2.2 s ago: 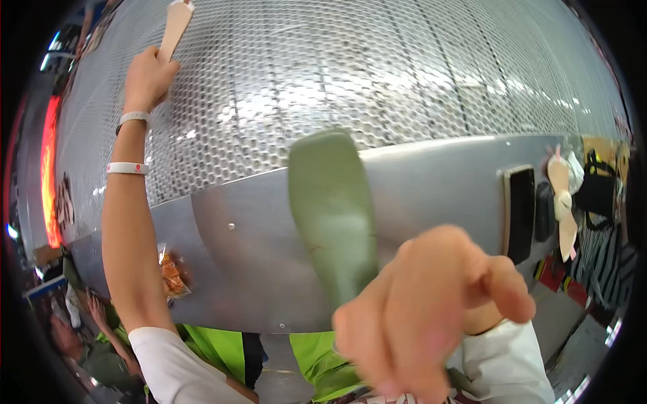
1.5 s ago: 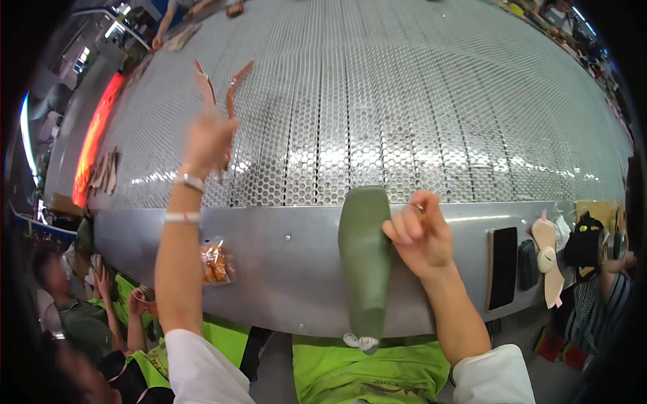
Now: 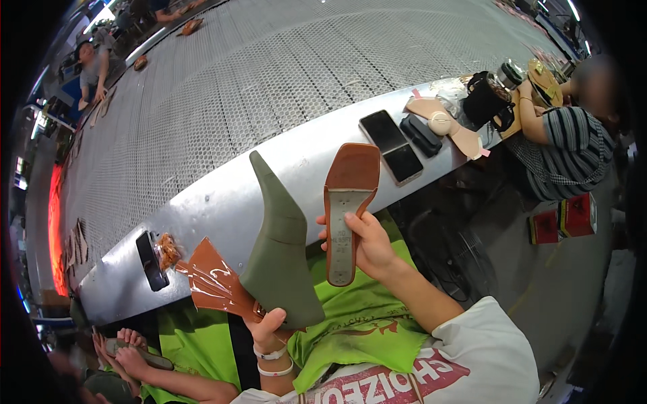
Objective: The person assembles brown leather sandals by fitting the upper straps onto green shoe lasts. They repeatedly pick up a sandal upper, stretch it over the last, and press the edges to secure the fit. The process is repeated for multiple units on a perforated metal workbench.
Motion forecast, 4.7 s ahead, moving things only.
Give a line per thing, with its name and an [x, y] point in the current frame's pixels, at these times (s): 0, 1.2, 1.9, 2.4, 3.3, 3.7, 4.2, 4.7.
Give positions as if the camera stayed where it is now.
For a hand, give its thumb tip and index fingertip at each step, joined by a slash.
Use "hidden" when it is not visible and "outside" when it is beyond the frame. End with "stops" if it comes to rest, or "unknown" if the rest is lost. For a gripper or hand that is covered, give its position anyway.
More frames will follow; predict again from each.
green shoe last: [280, 252] [339, 299] [327, 292] [336, 300] [318, 348] [313, 359] [324, 337] [371, 320]
brown buckled sandal strap: [215, 280] [267, 280] [299, 286] [322, 287] [319, 315] [322, 333] [314, 315] [326, 307]
brown-edged grey sandal insole: [347, 210] [308, 244] [290, 239] [301, 242] [292, 295] [287, 311] [298, 289] [322, 275]
left hand: [280, 311]/[263, 272] [303, 290]/[292, 282] [303, 309]/[290, 285] [282, 284]/[285, 287] [258, 295]/[280, 297] [268, 303]/[283, 309] [278, 285]/[290, 293] [309, 292]/[306, 295]
right hand: [348, 213]/[331, 209] [330, 287]/[312, 295] [323, 301]/[322, 287] [340, 253]/[337, 250] [315, 282]/[313, 283] [301, 305]/[313, 307] [307, 302]/[315, 287] [325, 267]/[342, 262]

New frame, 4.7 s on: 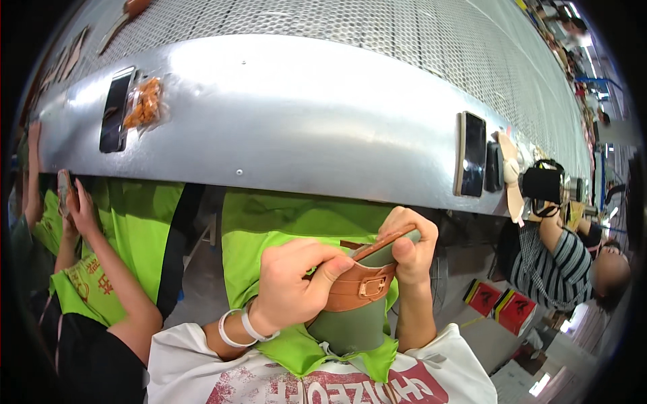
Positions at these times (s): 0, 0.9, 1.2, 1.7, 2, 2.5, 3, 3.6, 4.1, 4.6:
green shoe last: [356, 303] [355, 308] [357, 308] [367, 311] [367, 308] [302, 299] [292, 319] [320, 271] [337, 273] [334, 274]
brown buckled sandal strap: [359, 288] [352, 286] [362, 278] [376, 282] [376, 283] [305, 272] [268, 300] [322, 260] [337, 276] [333, 274]
brown-edged grey sandal insole: [372, 247] [382, 252] [379, 256] [383, 262] [385, 260] [276, 242] [270, 278] [321, 262] [338, 268] [335, 267]
left hand: [350, 261]/[341, 262] [341, 293]/[353, 257] [330, 299]/[330, 290] [355, 287]/[339, 297] [348, 286]/[346, 288] [299, 320]/[317, 268] [265, 325]/[292, 261] [261, 238]/[307, 226] [308, 249]/[318, 219] [306, 256]/[320, 226]
right hand: [391, 244]/[388, 239] [400, 274]/[363, 228] [415, 264]/[386, 238] [427, 272]/[411, 255] [427, 276]/[412, 252] [369, 249]/[361, 227] [306, 304]/[316, 288] [339, 310]/[352, 263] [367, 261]/[350, 229] [363, 274]/[350, 238]

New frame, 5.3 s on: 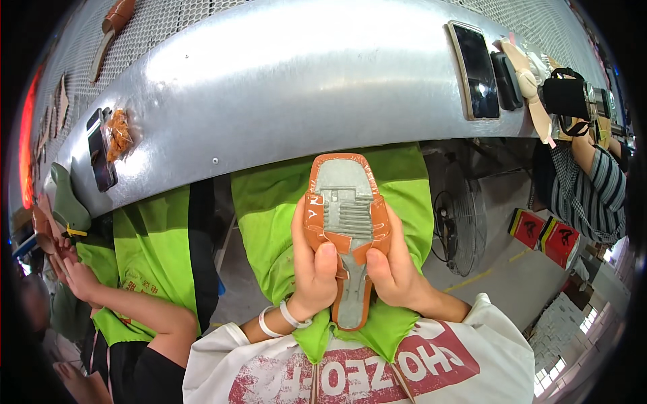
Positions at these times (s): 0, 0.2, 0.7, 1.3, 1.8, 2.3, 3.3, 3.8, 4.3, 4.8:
green shoe last: [348, 242] [346, 243] [344, 241] [354, 241] [356, 244] [357, 233] [268, 155] [268, 63] [243, 82] [243, 82]
brown buckled sandal strap: [348, 235] [347, 236] [348, 238] [351, 246] [355, 252] [359, 236] outside outside stops
brown-edged grey sandal insole: [348, 236] [347, 236] [348, 236] [353, 241] [356, 245] [361, 234] outside outside stops
left hand: [328, 246]/[308, 195] [332, 251]/[307, 195] [340, 265]/[305, 199] [358, 289]/[312, 200] [328, 238]/[329, 187] [333, 292]/[370, 241] [276, 217]/[228, 183] [283, 44]/[243, 52] outside/[249, 1] outside/[232, 6]
right hand: [364, 259]/[374, 198] [363, 267]/[372, 200] [364, 280]/[378, 203] [387, 245]/[382, 212] [385, 240]/[388, 214] [398, 199]/[386, 201] outside outside unknown

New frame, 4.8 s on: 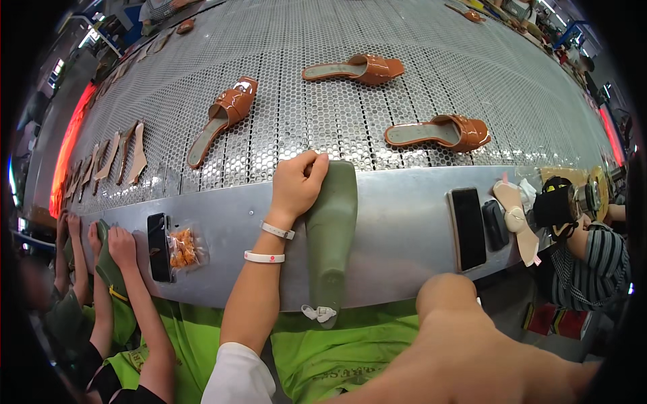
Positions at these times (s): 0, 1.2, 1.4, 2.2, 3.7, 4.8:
left hand: [324, 156]/[315, 172] [303, 158]/[297, 174] [300, 158]/[295, 174] [289, 161]/[286, 175] [262, 165]/[261, 178] [247, 169]/[249, 177]

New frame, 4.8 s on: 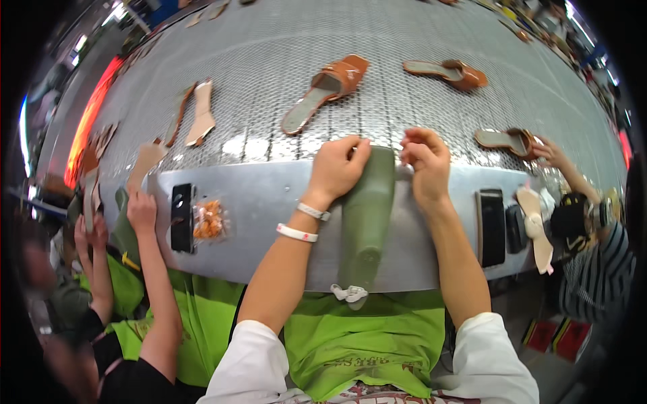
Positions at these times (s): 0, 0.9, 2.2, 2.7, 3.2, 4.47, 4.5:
brown buckled sandal strap: [201, 113] [201, 113] [201, 113] [201, 113] [201, 113] [218, 88] [230, 89]
brown-edged grey sandal insole: [179, 114] [179, 114] [179, 114] [179, 114] [179, 114] [234, 82] [250, 79]
left hand: [368, 143]/[361, 153] [343, 184]/[326, 162] [302, 196]/[293, 169] [283, 192]/[284, 171] [266, 184]/[268, 177] [220, 102]/[226, 91] [228, 109]/[237, 95]
right hand: [410, 145]/[407, 132] [391, 185]/[405, 165] [362, 185]/[375, 166] [351, 186]/[363, 167] [342, 181]/[355, 163] [301, 143]/[295, 136] [303, 138]/[292, 130]

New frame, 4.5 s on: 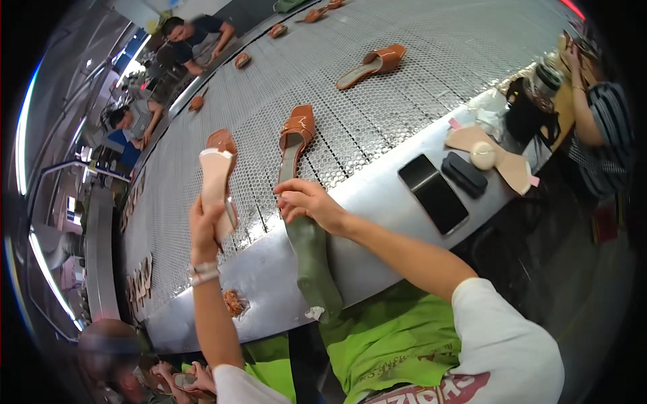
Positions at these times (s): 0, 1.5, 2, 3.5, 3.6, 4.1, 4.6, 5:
green shoe last: [309, 250] [374, 344] [372, 347] [364, 344] [364, 344] [369, 347] [352, 388] [353, 394]
brown buckled sandal strap: [216, 189] [314, 356] [319, 353] [369, 349] [372, 345] [370, 345] [360, 388] [366, 386]
brown-edged grey sandal insole: [225, 174] [352, 302] [350, 306] [347, 304] [347, 304] [351, 305] [333, 366] [332, 367]
left hand: [223, 203]/[224, 190] [347, 347]/[337, 342] [352, 346]/[339, 343] [326, 348]/[329, 348] [330, 339]/[334, 339] [335, 333]/[344, 334] [315, 357]/[325, 363] [321, 354]/[334, 360]
right hand: [284, 196]/[275, 194] [376, 345]/[358, 346] [372, 338]/[361, 337] [390, 317]/[389, 311] [391, 312]/[389, 308] [381, 309]/[377, 315] [353, 359]/[354, 359] [341, 372]/[356, 367]

